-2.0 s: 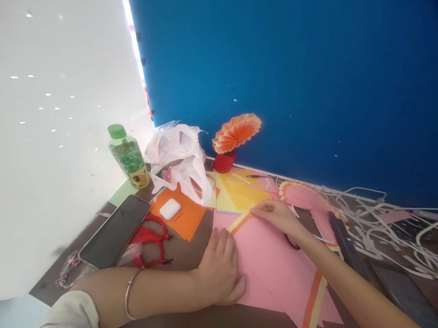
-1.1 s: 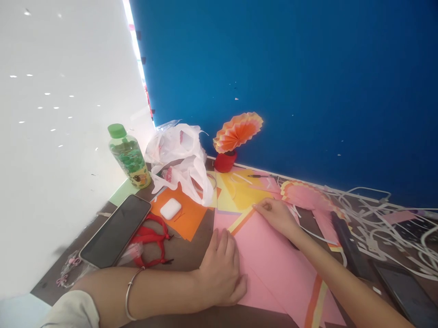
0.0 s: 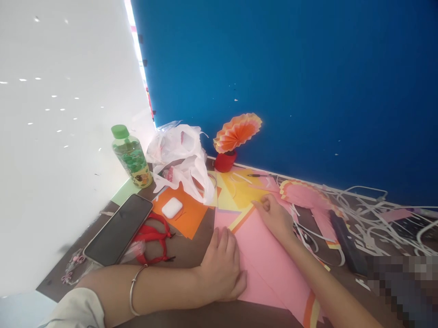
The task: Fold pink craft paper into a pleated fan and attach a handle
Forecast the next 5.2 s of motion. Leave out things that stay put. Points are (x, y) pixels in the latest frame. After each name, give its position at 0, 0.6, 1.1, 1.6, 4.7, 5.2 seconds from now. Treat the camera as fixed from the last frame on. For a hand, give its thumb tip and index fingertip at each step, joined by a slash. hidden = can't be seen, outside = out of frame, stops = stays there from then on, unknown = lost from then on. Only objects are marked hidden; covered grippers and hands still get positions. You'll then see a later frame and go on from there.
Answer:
pink paper sheet with orange and yellow edge strips: (272, 259) (274, 269) (272, 271) (276, 272) (249, 235) (251, 231)
left hand: (246, 271)/(235, 239) (243, 266)/(236, 232) (223, 231)/(225, 219) (230, 225)/(227, 224) (204, 232)/(215, 223) (206, 230)/(216, 229)
right hand: (255, 202)/(261, 203) (328, 249)/(320, 241) (332, 321)/(324, 294) outside/(347, 309) unknown

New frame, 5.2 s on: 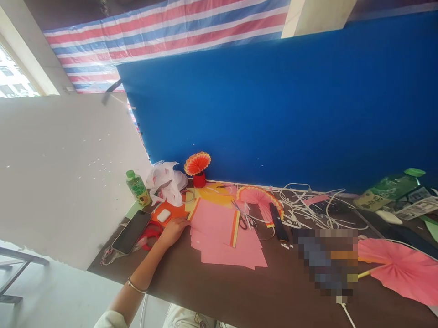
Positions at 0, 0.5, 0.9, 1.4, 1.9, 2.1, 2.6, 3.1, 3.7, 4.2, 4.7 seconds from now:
left hand: (185, 225)/(193, 224) (188, 228)/(195, 228) (189, 229)/(195, 232) (193, 231)/(195, 232) (193, 230)/(194, 232) (193, 229)/(194, 232) (191, 228)/(192, 230) (190, 227)/(191, 230) (191, 227)/(193, 230) (194, 231)/(195, 230) (202, 233)/(202, 236)

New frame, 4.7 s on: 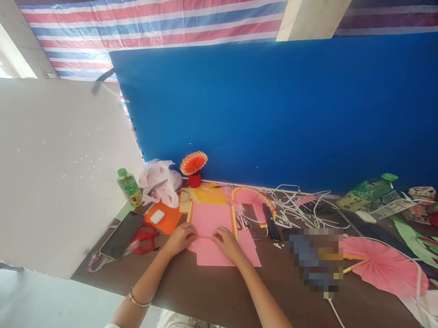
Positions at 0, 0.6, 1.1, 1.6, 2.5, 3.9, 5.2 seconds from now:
left hand: (197, 234)/(197, 237) (192, 230)/(190, 235) (192, 229)/(188, 234) (194, 234)/(198, 233) (213, 254)/(213, 236) (218, 251)/(214, 235) (220, 252)/(219, 235)
right hand: (215, 236)/(215, 239) (215, 234)/(216, 238) (215, 234)/(216, 237) (214, 234)/(215, 237) (219, 234)/(219, 237) (223, 234)/(223, 237) (229, 235)/(233, 240)

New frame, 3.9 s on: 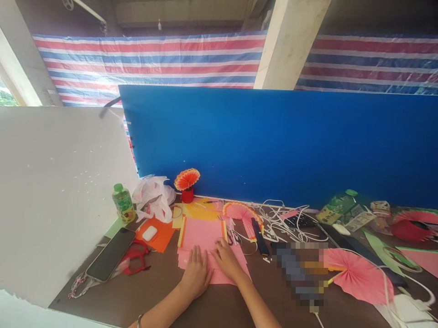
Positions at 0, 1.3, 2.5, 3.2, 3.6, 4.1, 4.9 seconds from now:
left hand: (210, 268)/(206, 251) (211, 269)/(210, 251) (217, 269)/(212, 249) (217, 270)/(213, 250) (192, 258)/(199, 248) (180, 247)/(180, 249) (178, 245)/(180, 245)
right hand: (214, 249)/(214, 252) (220, 250)/(224, 256) (224, 249)/(227, 254) (221, 257)/(214, 255) stops

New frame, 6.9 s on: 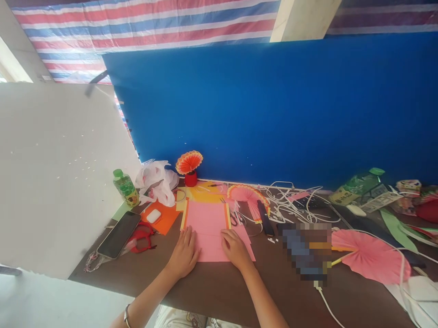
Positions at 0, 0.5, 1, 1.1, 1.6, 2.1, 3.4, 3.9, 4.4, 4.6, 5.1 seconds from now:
pink paper sheet with orange and yellow edge strips: (206, 218) (207, 218) (207, 218) (207, 218) (206, 218) (207, 219) (211, 247) stops
left hand: (199, 249)/(198, 230) (199, 248)/(199, 230) (200, 249)/(198, 230) (201, 249)/(198, 229) (201, 249)/(198, 229) (191, 234)/(194, 235) (202, 221)/(200, 223) (195, 219)/(196, 222) (188, 222)/(194, 224) (188, 223)/(195, 225) (197, 233)/(199, 223)
right hand: (225, 238)/(218, 235) (211, 246)/(203, 234) (206, 249)/(203, 233) (208, 249)/(205, 233) (218, 249)/(215, 234) (221, 240)/(215, 238) (228, 227)/(229, 230) (233, 228)/(229, 231) (236, 233)/(230, 235) (236, 234)/(230, 235) (237, 242)/(228, 233)

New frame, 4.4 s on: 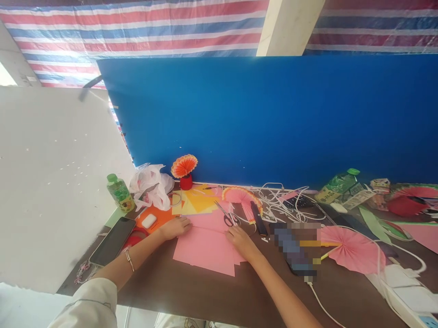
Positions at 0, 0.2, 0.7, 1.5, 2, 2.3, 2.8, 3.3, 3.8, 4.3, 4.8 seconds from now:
left hand: (184, 226)/(190, 228) (184, 227)/(191, 228) (193, 236)/(195, 227) (202, 239)/(200, 224) (203, 239)/(204, 225) (201, 239)/(203, 225) (201, 238)/(203, 224) (202, 238)/(203, 224) (202, 238)/(202, 224) (199, 232)/(200, 226) unknown
right hand: (231, 234)/(226, 237) (231, 235)/(225, 237) (231, 243)/(223, 235) (206, 243)/(205, 228) (206, 243)/(206, 229) (207, 243)/(210, 228) (207, 241)/(212, 228) (210, 239)/(215, 227) (215, 240)/(222, 229) (225, 236)/(224, 233) (230, 234)/(226, 238)

